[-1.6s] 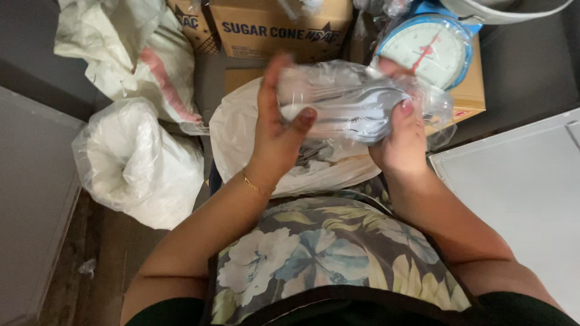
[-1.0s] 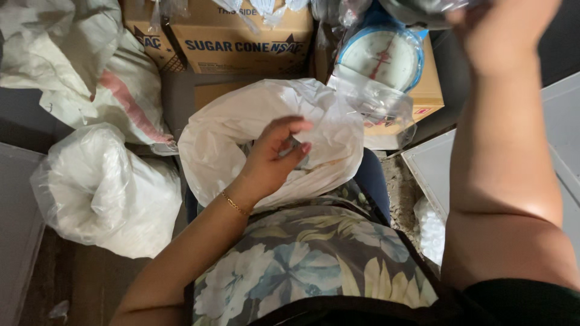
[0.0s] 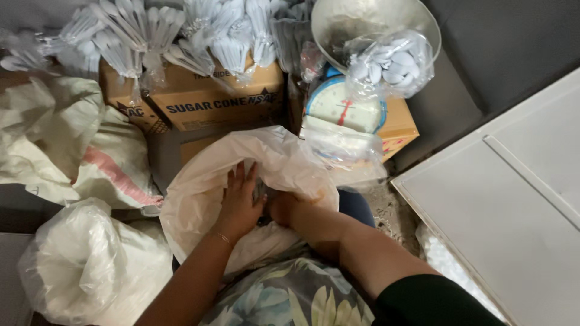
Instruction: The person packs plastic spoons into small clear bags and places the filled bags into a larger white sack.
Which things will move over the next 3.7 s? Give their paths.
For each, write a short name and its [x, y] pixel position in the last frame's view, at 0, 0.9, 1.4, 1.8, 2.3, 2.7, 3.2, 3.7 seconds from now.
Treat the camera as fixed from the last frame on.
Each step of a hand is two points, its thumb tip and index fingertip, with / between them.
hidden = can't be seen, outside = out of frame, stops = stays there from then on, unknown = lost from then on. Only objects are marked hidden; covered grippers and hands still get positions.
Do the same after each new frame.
bunch of white plastic spoons: hidden hidden [268, 154] [249, 159] [279, 212] [242, 233] [268, 248] [312, 201]
left hand: [265, 198]/[255, 165] [268, 203]/[257, 173] [246, 183]/[210, 153] [272, 179]/[267, 159] [296, 221]/[298, 201] [255, 210]/[265, 201] [290, 247]/[286, 211] [306, 222]/[305, 157]
right hand: [270, 220]/[263, 209] [270, 216]/[255, 196] [279, 195]/[269, 171] [260, 205]/[249, 179] [275, 166]/[274, 153] [314, 161]/[314, 147] [266, 236]/[255, 223] [311, 226]/[298, 200]

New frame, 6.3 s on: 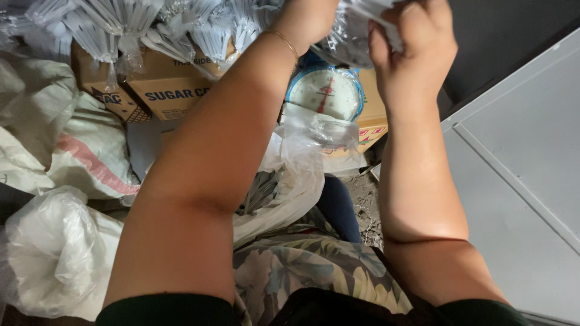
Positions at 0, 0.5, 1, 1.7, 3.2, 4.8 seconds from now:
clear bag of white spoons: [355, 36] [356, 40] [345, 50] [345, 50] [345, 50] hidden
right hand: [378, 34]/[394, 23] [349, 51]/[358, 19] [367, 91]/[369, 98] [251, 197]/[251, 193] [276, 195]/[265, 177] unknown

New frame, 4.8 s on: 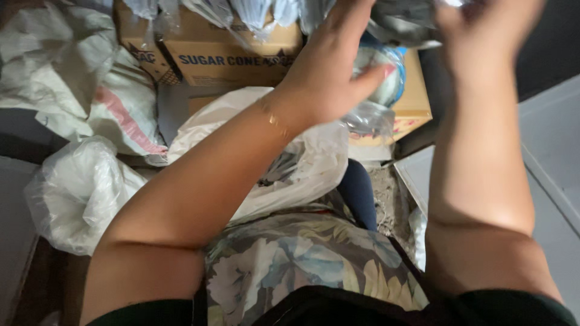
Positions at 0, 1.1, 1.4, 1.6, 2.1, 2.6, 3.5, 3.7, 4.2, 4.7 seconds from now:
clear bag of white spoons: hidden [243, 164] [263, 147] [257, 135] [275, 113] [261, 122] [265, 172] [264, 196] [292, 188] [276, 197]
left hand: [389, 69]/outside [242, 131]/[225, 105] [267, 170]/[258, 114] [249, 111]/[248, 102] [206, 102]/[224, 96] [239, 115]/[247, 105] [277, 206]/[273, 118] [302, 197]/[309, 159] [320, 215]/[309, 212] [308, 181]/[301, 160]

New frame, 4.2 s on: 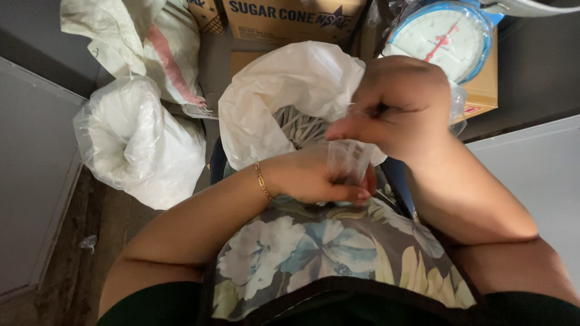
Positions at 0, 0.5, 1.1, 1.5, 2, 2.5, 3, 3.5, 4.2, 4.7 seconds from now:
clear bag of white spoons: [346, 168] [321, 174] [329, 124] [423, 84] [321, 120] [320, 111] [315, 135] [324, 136] [327, 123] [329, 52]
left hand: [368, 201]/[354, 196] [356, 163]/[353, 138] [328, 109]/[320, 91] [341, 68]/[344, 62] [306, 74]/[311, 61] [302, 86]/[309, 78] [309, 106]/[301, 97] [318, 110]/[321, 114] [310, 111]/[316, 104] [267, 91]/[249, 65]
right hand: [331, 136]/[363, 115] [355, 165]/[338, 152] [375, 116]/[376, 126] [343, 121]/[331, 120] [334, 73]/[329, 65] [310, 98]/[320, 76] [320, 107]/[330, 89] [330, 112]/[331, 98] [321, 89]/[324, 73] [344, 18]/[325, 26]

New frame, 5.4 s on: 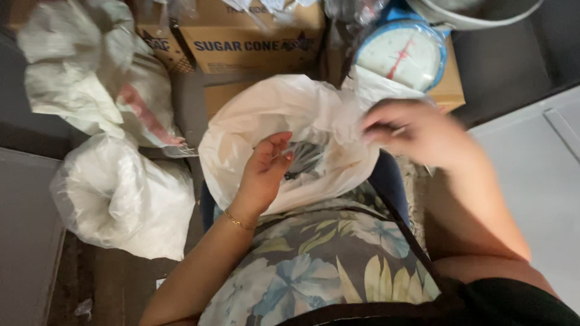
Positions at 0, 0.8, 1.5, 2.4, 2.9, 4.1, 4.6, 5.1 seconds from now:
small clear plastic bag: hidden [399, 90] [526, 201] [269, 182] [289, 164] [290, 141] [294, 190] [293, 193]
left hand: [290, 159]/[290, 139] [337, 162]/[338, 146] [359, 151]/[359, 144] [253, 162]/[249, 164] [271, 165]/[261, 144] [266, 154]/[273, 136] [270, 204]/[274, 188] [271, 205]/[273, 185]
right hand: [370, 141]/[364, 128] [416, 82]/[429, 76] [507, 148]/[502, 132] [284, 177]/[290, 158] [314, 149]/[315, 141] [311, 149]/[296, 133] [270, 176]/[269, 172] [271, 178]/[269, 173]

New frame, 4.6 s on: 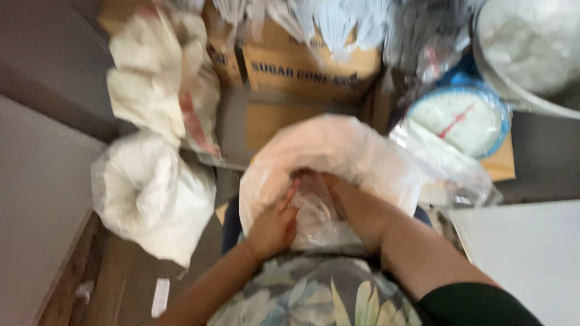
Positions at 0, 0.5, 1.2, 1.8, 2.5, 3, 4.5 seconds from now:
small clear plastic bag: [315, 216] [315, 219] [312, 213] [304, 197] [324, 168] [335, 187] [317, 202]
bunch of white plastic spoons: hidden hidden hidden hidden [348, 217] [344, 231] [315, 195]
left hand: [289, 225]/[297, 210] [292, 227]/[298, 207] [290, 221]/[291, 210] [284, 214]/[282, 189] [295, 182]/[308, 149] [307, 212]/[350, 200] [311, 208]/[316, 179]
right hand: [293, 198]/[291, 192] [293, 199]/[291, 193] [293, 211]/[291, 203] [324, 209]/[322, 197] [344, 236]/[331, 217] [332, 228]/[322, 217] [327, 195]/[325, 192]

